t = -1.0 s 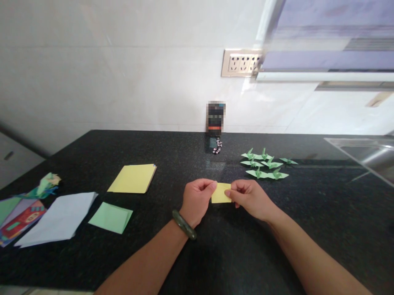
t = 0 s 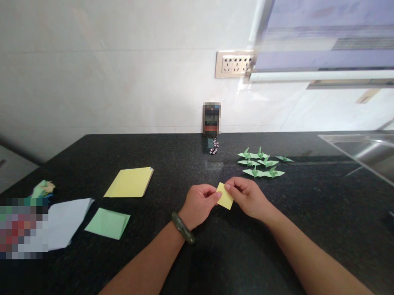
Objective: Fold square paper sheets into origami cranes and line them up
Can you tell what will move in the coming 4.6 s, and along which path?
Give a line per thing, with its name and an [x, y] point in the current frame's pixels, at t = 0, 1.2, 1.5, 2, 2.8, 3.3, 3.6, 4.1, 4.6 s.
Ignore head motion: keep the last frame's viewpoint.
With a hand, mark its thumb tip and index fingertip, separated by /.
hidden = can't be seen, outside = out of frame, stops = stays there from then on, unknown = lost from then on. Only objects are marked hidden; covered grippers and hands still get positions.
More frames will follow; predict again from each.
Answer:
folded yellow origami paper: [225, 196] [219, 184] [218, 183] [222, 182] [221, 183] stops
left hand: [223, 193]/[221, 200] [216, 185]/[218, 189] [218, 185]/[221, 189] [222, 192]/[228, 191] [224, 191]/[230, 188] [225, 192]/[227, 195] stops
right hand: [225, 186]/[227, 195] [228, 186]/[228, 178] [227, 190]/[221, 189] [230, 192]/[221, 191] [226, 184]/[226, 186] [225, 184]/[226, 189] [225, 184]/[226, 188] [224, 184]/[225, 187] [223, 184]/[227, 181]

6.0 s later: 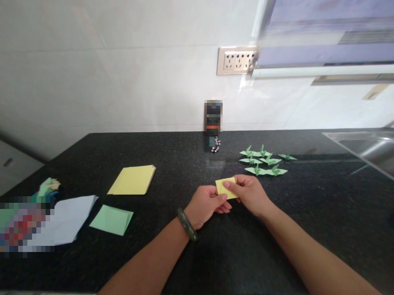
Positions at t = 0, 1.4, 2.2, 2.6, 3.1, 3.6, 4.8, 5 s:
folded yellow origami paper: [226, 188] [223, 187] [220, 177] [221, 179] [219, 181] [220, 180] [225, 182] [226, 180]
left hand: [230, 195]/[229, 201] [215, 176]/[225, 188] [220, 187]/[222, 179] [225, 189]/[228, 183] [226, 192]/[225, 194] [227, 191]/[227, 195] [226, 190]/[224, 198] [221, 185]/[221, 194]
right hand: [224, 184]/[229, 191] [230, 185]/[229, 187] [229, 183]/[224, 185] [229, 181]/[228, 184] [227, 183]/[225, 186] [227, 182]/[226, 185] [224, 185]/[230, 190] [226, 183]/[234, 191]

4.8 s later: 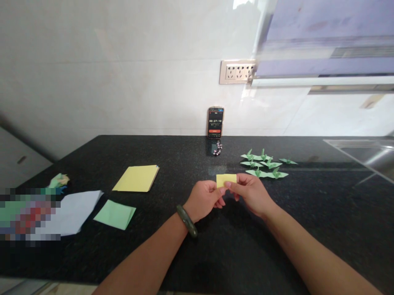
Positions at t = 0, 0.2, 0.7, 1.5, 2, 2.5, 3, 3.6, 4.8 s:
folded yellow origami paper: [226, 180] [227, 179] [221, 180] [221, 188] [220, 188] [219, 190] [219, 191] [218, 192] [219, 196]
left hand: [226, 188]/[225, 196] [222, 183]/[222, 192] [218, 177]/[224, 179] [219, 178]/[222, 181] [218, 178]/[221, 181] [220, 178]/[220, 181] [219, 178]/[221, 183] [217, 178]/[217, 186] [221, 181]/[219, 191]
right hand: [224, 183]/[230, 189] [227, 182]/[234, 189] [219, 189]/[220, 196] [228, 188]/[216, 181] [226, 190]/[214, 185] [223, 192]/[213, 187] [220, 188]/[223, 190] [218, 193]/[222, 196] [218, 193]/[223, 205]

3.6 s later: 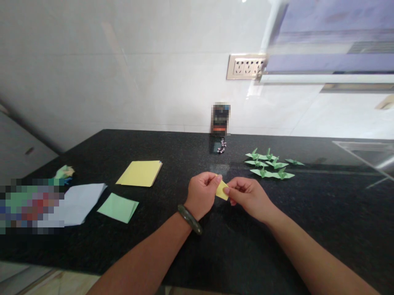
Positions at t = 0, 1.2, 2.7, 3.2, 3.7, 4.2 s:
folded yellow origami paper: [222, 190] [223, 193] [230, 184] [229, 185] [232, 190] [229, 186]
left hand: [222, 176]/[222, 183] [226, 178]/[223, 189] [230, 180]/[226, 180] [231, 182]/[226, 179] [230, 184]/[228, 181] [230, 180]/[228, 185]
right hand: [222, 190]/[226, 194] [223, 191]/[226, 203] [229, 182]/[226, 182] [230, 183]/[229, 179] [234, 183]/[233, 184] [231, 180]/[228, 177]

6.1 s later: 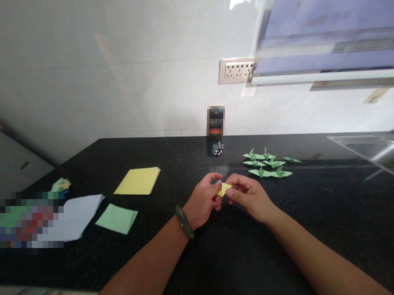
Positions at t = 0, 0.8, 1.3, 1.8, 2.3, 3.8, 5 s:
folded yellow origami paper: [225, 188] [227, 189] [227, 194] [227, 190] [225, 187] [228, 178] [224, 181]
left hand: [224, 181]/[224, 179] [228, 185]/[226, 183] [226, 186]/[223, 186] [226, 181]/[226, 187] [229, 185]/[226, 186] [227, 184]/[225, 189] [225, 182]/[223, 184]
right hand: [226, 191]/[225, 191] [228, 186]/[224, 182] [228, 186]/[225, 186] [232, 185]/[226, 182] [225, 186]/[225, 187] [233, 177]/[234, 184] [225, 188]/[227, 184]

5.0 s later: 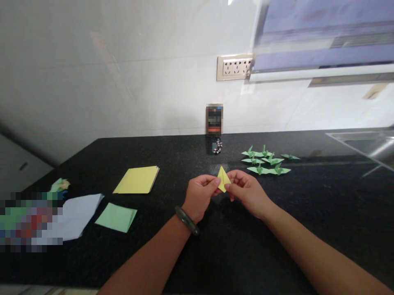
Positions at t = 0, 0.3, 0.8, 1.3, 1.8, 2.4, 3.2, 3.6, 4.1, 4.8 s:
left hand: [222, 179]/[222, 182] [220, 177]/[220, 183] [225, 183]/[222, 177] [220, 178]/[221, 178] [223, 180]/[223, 179] [220, 176]/[224, 177] [223, 179]/[227, 178] [231, 188]/[230, 178] [223, 180]/[223, 174] [216, 174]/[221, 171]
right hand: [223, 185]/[225, 182] [222, 187]/[225, 180] [226, 180]/[225, 176] [230, 175]/[228, 180] [230, 176]/[235, 173] [230, 179]/[222, 169] [233, 176]/[230, 178] [235, 174]/[234, 179] [228, 188]/[223, 185] [226, 189]/[217, 183]

